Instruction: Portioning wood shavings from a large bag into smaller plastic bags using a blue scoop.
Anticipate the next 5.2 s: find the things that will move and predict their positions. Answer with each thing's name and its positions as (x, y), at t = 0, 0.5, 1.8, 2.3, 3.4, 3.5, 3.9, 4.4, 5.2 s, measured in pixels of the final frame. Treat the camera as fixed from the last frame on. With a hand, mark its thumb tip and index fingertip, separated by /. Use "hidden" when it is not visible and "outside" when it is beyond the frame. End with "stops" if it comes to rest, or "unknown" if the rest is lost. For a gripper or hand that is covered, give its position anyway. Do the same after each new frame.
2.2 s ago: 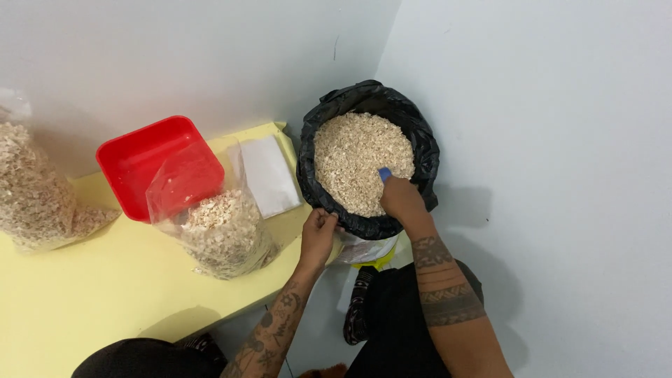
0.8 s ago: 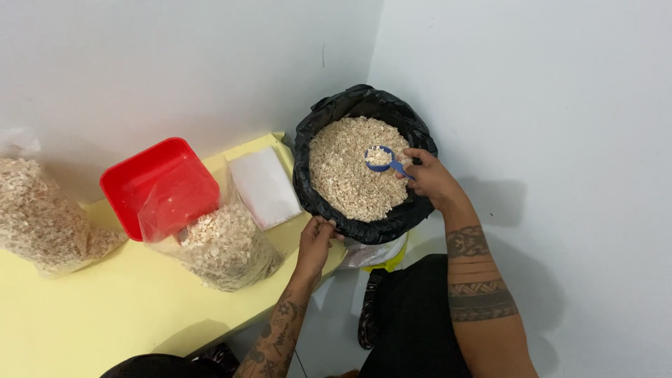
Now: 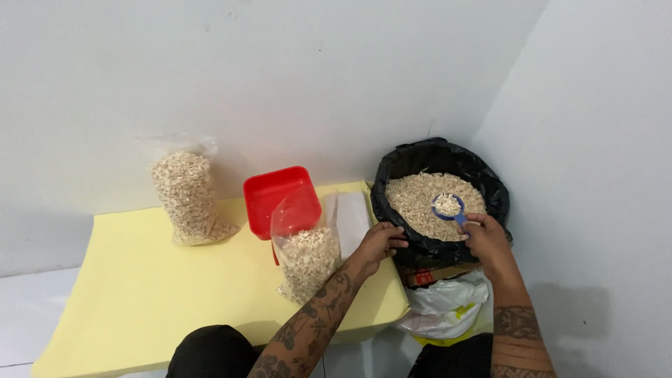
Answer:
blue plastic scoop: (453, 211) (434, 196) (335, 208) (325, 211) (306, 216) (311, 208) (406, 159) (457, 174) (444, 201)
large black bag of wood shavings: (440, 203) (442, 194) (442, 194) (442, 194) (442, 194) (442, 194) (442, 194) (442, 194) (440, 186)
left hand: (402, 229)/(399, 230) (396, 283)/(397, 275) (271, 242)/(288, 225) (282, 234)/(292, 235) (289, 249)/(278, 224) (291, 254)/(272, 230) (321, 293)/(311, 278) (398, 268)/(395, 254) (396, 217)/(399, 229)
right hand: (466, 223)/(467, 218) (449, 211)/(448, 204) (354, 219)/(351, 207) (347, 220)/(336, 210) (333, 226)/(327, 220) (340, 226)/(335, 212) (425, 187)/(421, 174) (471, 190)/(469, 182) (459, 210)/(454, 200)

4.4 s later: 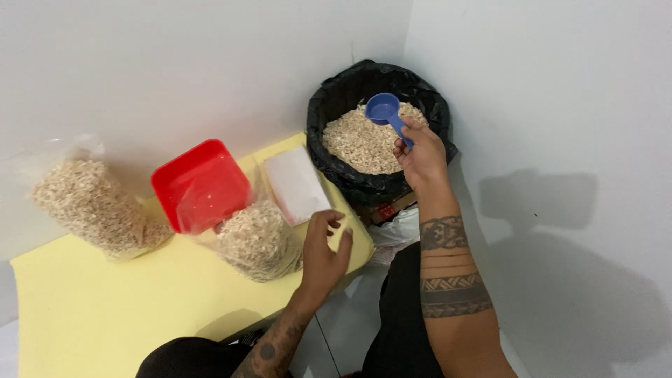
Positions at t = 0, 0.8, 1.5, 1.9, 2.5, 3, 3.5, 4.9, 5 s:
blue plastic scoop: (388, 114) (384, 145) (384, 163) (368, 172) (381, 174) (390, 154) (395, 148) (382, 143) (382, 142)
large black bag of wood shavings: (378, 133) (374, 132) (388, 156) (386, 154) (386, 153) (383, 149) (382, 149) (361, 150) (361, 150)
left hand: (349, 230)/(342, 217) (342, 176)/(348, 187) (359, 217)/(362, 228) (360, 216)/(363, 222) (358, 215)/(363, 218) (353, 207)/(357, 209) (351, 202)/(356, 205) (276, 267)/(266, 252) (251, 264)/(231, 239)
right hand: (405, 128)/(403, 119) (401, 150)/(394, 141) (399, 173)/(392, 164) (368, 181)/(380, 192) (395, 179)/(387, 174) (410, 158)/(406, 145) (416, 154)/(409, 146) (392, 160)/(396, 145) (392, 157)/(398, 142)

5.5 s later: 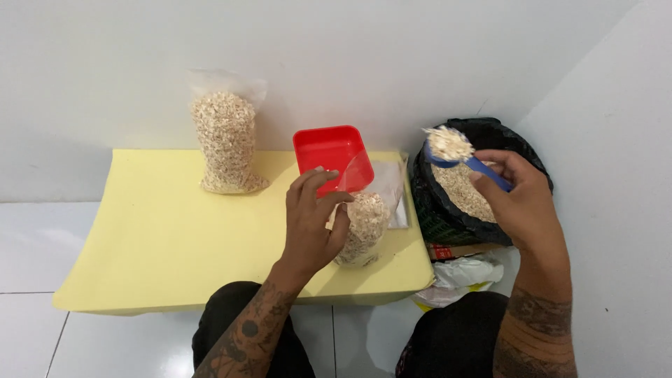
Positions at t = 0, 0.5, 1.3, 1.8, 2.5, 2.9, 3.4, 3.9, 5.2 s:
blue plastic scoop: (459, 156) (398, 172) (392, 190) (377, 201) (385, 204) (366, 200) (373, 190) (392, 163) (501, 198)
left hand: (342, 204)/(351, 198) (320, 204)/(327, 175) (331, 219)/(333, 183) (328, 221)/(336, 176) (359, 220)/(359, 220) (356, 218)/(357, 218) (357, 218)/(358, 214) (361, 223)/(346, 197) (408, 284)/(417, 276)
right hand: (476, 173)/(479, 154) (419, 181)/(414, 166) (410, 202)/(399, 177) (394, 194)/(380, 189) (407, 190)/(399, 193) (386, 191)/(375, 196) (399, 182)/(390, 185) (442, 159)/(430, 157) (528, 192)/(520, 188)

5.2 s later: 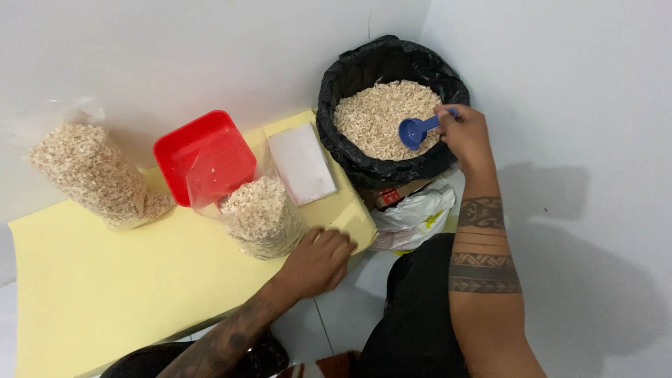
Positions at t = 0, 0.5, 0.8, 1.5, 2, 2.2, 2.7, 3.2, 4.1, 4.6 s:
blue plastic scoop: (420, 129) (423, 135) (414, 126) (386, 138) (371, 147) (376, 150) (396, 120) (411, 109) (386, 121) (338, 105)
large black bag of wood shavings: (392, 114) (387, 114) (390, 116) (402, 151) (391, 135) (389, 138) (397, 135) (392, 135) (379, 137) (379, 137)
left hand: (346, 258)/(352, 247) (344, 153)/(345, 158) (350, 153)/(348, 158) (361, 208)/(358, 208) (351, 184)/(349, 185) (350, 189)/(347, 190) (355, 183)/(351, 184) (349, 177)/(341, 172) (365, 203)/(359, 194) (244, 252)/(236, 235)
right hand: (443, 114)/(435, 112) (437, 122)/(430, 118) (433, 116)/(426, 111) (400, 139)/(391, 132) (384, 155)/(376, 144) (390, 165)/(387, 151) (427, 127)/(427, 110) (439, 125)/(443, 109) (412, 130)/(408, 126) (372, 118)/(365, 112)

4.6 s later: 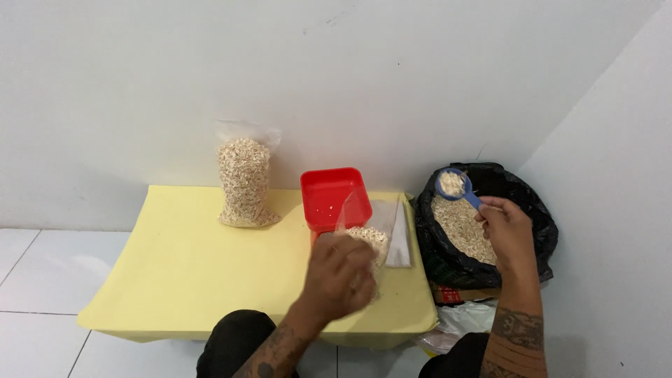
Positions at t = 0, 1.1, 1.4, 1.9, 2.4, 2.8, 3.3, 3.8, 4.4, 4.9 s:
blue plastic scoop: (459, 189) (373, 225) (361, 226) (363, 226) (362, 222) (364, 225) (415, 193) (461, 198) (506, 237) (520, 242)
left hand: (366, 270)/(375, 254) (341, 235)/(350, 236) (342, 234)/(349, 236) (339, 232)/(348, 232) (338, 232)/(347, 231) (338, 233)/(346, 227) (365, 270)/(354, 247) (424, 323)/(426, 301) (426, 246)/(420, 246) (430, 231)/(425, 234)
right hand: (486, 210)/(479, 202) (392, 226)/(385, 216) (384, 225)/(369, 216) (386, 227)/(373, 223) (386, 222)/(376, 216) (389, 224)/(380, 216) (463, 202)/(454, 193) (511, 212)/(502, 204) (545, 243)/(542, 235) (555, 243)/(551, 235)

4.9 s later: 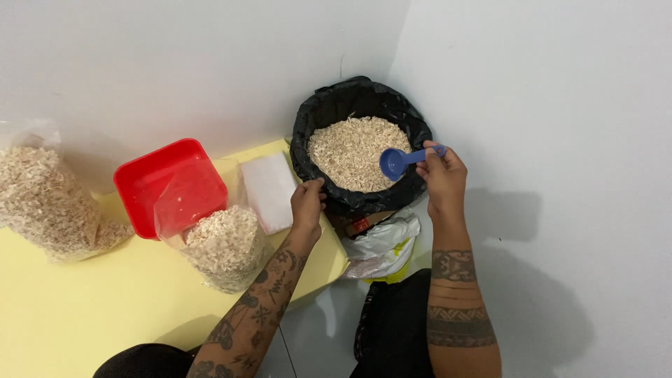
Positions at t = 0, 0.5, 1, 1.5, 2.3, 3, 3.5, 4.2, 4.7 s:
blue plastic scoop: (402, 161) (388, 157) (356, 159) (340, 152) (372, 189) (382, 169) (376, 167) (379, 163) (378, 157)
large black bag of wood shavings: (361, 148) (361, 161) (372, 174) (374, 179) (373, 178) (371, 177) (371, 167) (364, 163) (366, 158)
left hand: (321, 181)/(320, 184) (322, 208)/(322, 208) (332, 226)/(332, 225) (336, 236)/(335, 235) (336, 233)/(335, 234) (333, 232)/(333, 231) (336, 224)/(332, 217) (322, 217)/(315, 209) (298, 275)/(292, 247)
right hand: (431, 150)/(427, 143) (417, 148)/(414, 143) (376, 167)/(374, 155) (361, 165)/(354, 158) (394, 192)/(385, 187) (406, 174)/(399, 166) (400, 169)/(399, 165) stops

